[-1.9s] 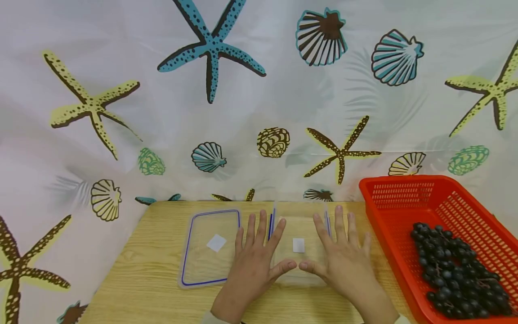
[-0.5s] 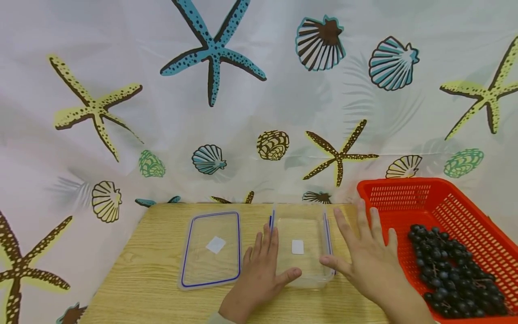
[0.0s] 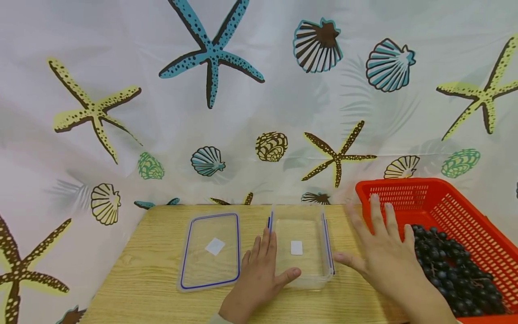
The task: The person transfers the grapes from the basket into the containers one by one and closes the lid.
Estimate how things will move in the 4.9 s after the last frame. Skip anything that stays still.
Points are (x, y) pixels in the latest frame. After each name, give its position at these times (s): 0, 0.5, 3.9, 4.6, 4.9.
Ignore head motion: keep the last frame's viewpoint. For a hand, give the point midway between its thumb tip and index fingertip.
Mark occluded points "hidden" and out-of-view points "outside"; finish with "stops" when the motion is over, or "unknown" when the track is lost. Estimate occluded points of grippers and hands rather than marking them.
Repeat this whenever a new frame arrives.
bunch of dark grapes: (435, 257) (435, 257) (425, 251) (421, 250) (419, 241)
right hand: (317, 220) (336, 218) (370, 217) (367, 217) (370, 203)

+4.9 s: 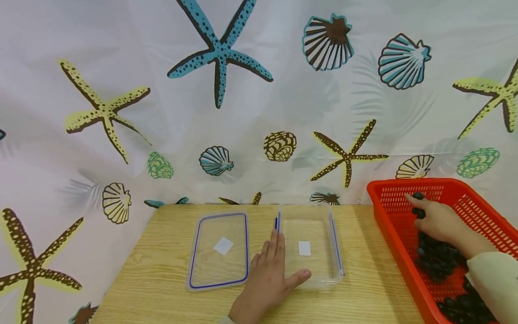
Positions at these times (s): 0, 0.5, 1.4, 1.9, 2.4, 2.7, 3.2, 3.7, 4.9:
bunch of dark grapes: (434, 244) (431, 228) (424, 214) (400, 213) (369, 218) (348, 218) (318, 223) (300, 239) (297, 243)
right hand: (380, 204) (385, 189) (381, 173) (359, 176) (330, 179) (313, 179) (289, 183) (276, 198) (274, 213)

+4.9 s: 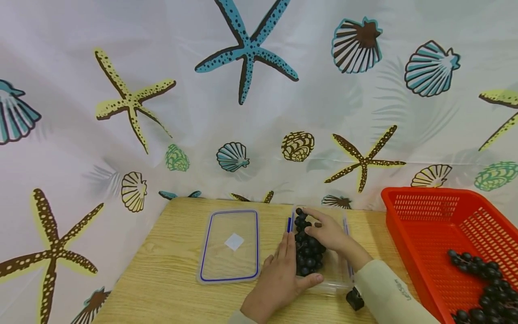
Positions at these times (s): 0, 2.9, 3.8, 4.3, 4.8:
bunch of dark grapes: (490, 273) (480, 275) (471, 264) (467, 259) (465, 244)
right hand: (286, 212) (414, 243) unknown

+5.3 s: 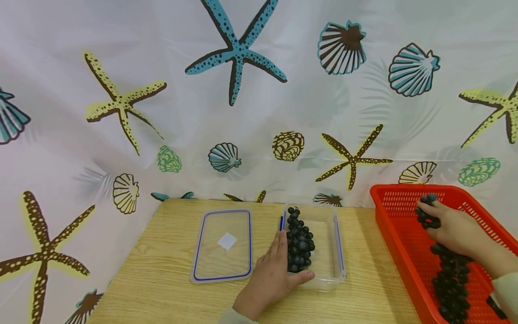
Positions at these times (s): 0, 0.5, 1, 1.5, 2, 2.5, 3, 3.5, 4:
bunch of dark grapes: (441, 230) (439, 214) (412, 215) (372, 220) (349, 223) (328, 229) (322, 234) (324, 242) (323, 242)
right hand: (391, 210) (390, 192) (366, 194) (335, 198) (316, 201) (302, 209) (293, 215) (306, 209) (327, 210)

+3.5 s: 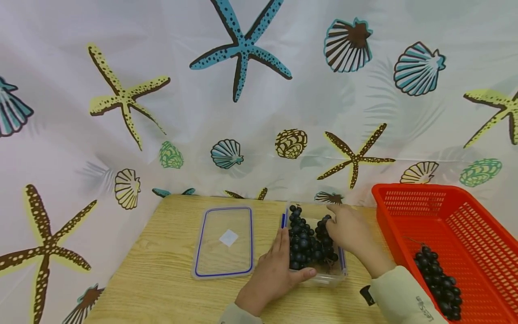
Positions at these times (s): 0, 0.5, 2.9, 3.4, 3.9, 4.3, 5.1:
bunch of dark grapes: (439, 283) (439, 283) hidden (425, 268) (419, 255) (418, 242) (404, 223)
right hand: (308, 207) (329, 208) unknown

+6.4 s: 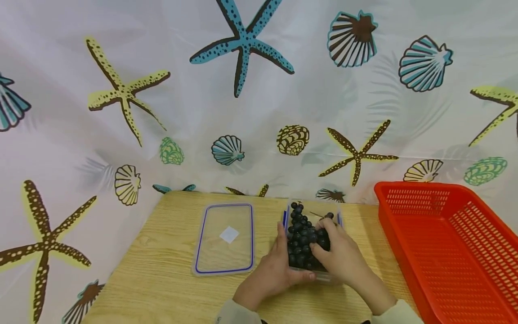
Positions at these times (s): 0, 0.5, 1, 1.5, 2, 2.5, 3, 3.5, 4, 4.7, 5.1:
clear lid with blue seal: (225, 238) (225, 238) (225, 238) (225, 238) (225, 238) (225, 238) (225, 238) (228, 238) (228, 241) (231, 232) (233, 217)
left hand: (281, 236) (284, 237) (285, 238) (285, 237) (285, 238) (268, 224) (223, 220) (210, 224) (206, 222) (206, 212) (204, 201)
right hand: (294, 229) (298, 230) (284, 230) (276, 233) (277, 231) (292, 205) (232, 221) (226, 229) (229, 229) (233, 220) (247, 209)

